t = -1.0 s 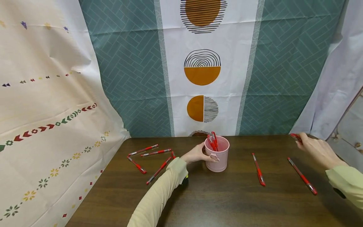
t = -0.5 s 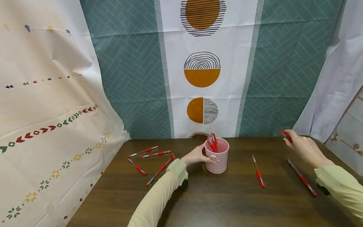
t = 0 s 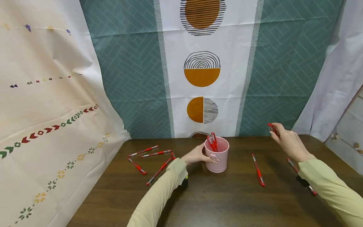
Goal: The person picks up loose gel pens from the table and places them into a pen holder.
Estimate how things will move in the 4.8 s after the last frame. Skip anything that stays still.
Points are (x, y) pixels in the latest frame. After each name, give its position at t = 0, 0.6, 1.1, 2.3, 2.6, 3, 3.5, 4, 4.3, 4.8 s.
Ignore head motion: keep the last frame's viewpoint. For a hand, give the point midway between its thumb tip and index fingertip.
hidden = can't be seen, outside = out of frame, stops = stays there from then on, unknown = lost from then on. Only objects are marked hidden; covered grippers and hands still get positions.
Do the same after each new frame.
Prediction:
red gel pen: (272, 129) (259, 123) (251, 129) (239, 121) (233, 122) (226, 126) (222, 134) (221, 138) stops
right hand: (271, 130) (256, 125) (246, 121) (238, 108) (232, 109) (224, 114) (219, 123) (217, 128) (216, 129) (216, 132)

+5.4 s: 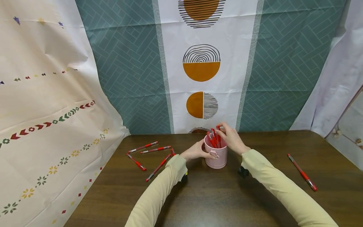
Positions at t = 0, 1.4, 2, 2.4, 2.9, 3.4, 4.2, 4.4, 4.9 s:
right hand: (215, 130) (221, 123) (239, 117) (251, 116) (270, 122) (277, 139) (290, 168) (293, 169) (302, 175)

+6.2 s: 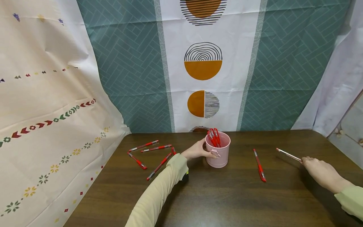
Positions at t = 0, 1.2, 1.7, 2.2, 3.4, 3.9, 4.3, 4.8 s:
red gel pen: (295, 158) (270, 133) (264, 137) (259, 134) (239, 126) (231, 127) (229, 134) (226, 137)
right hand: (305, 164) (276, 142) (268, 142) (261, 136) (239, 122) (231, 121) (229, 127) (224, 129)

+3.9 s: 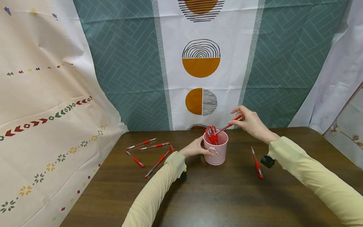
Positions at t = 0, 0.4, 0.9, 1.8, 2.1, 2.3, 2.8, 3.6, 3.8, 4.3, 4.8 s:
red gel pen: (229, 125) (227, 132) (224, 134) (220, 135) (219, 135) (219, 135) (217, 135) stops
right hand: (229, 119) (227, 125) (222, 126) (216, 132) (216, 129) (216, 126) (214, 126) (210, 125) (210, 125) (218, 118) (232, 114)

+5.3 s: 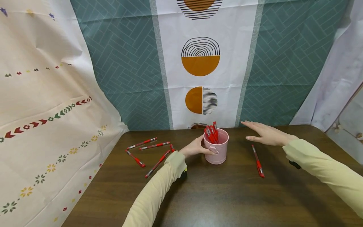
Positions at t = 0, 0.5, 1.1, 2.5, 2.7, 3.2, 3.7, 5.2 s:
red gel pen: (258, 161) (258, 161) (258, 161) (258, 161) (258, 162) (247, 163) (251, 157) (253, 124)
right hand: (243, 131) (250, 151) (255, 163) (248, 167) (247, 167) (247, 164) (252, 158) (250, 127)

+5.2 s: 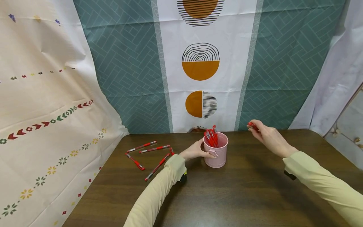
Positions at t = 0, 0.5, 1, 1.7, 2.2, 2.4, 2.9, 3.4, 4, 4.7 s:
red gel pen: (251, 126) (251, 123) (248, 124) (234, 119) (226, 123) (225, 125) (222, 128) (221, 132) (219, 135) (218, 136)
right hand: (249, 130) (247, 124) (245, 115) (232, 107) (224, 110) (222, 112) (220, 119) (218, 125) (216, 129) (215, 129)

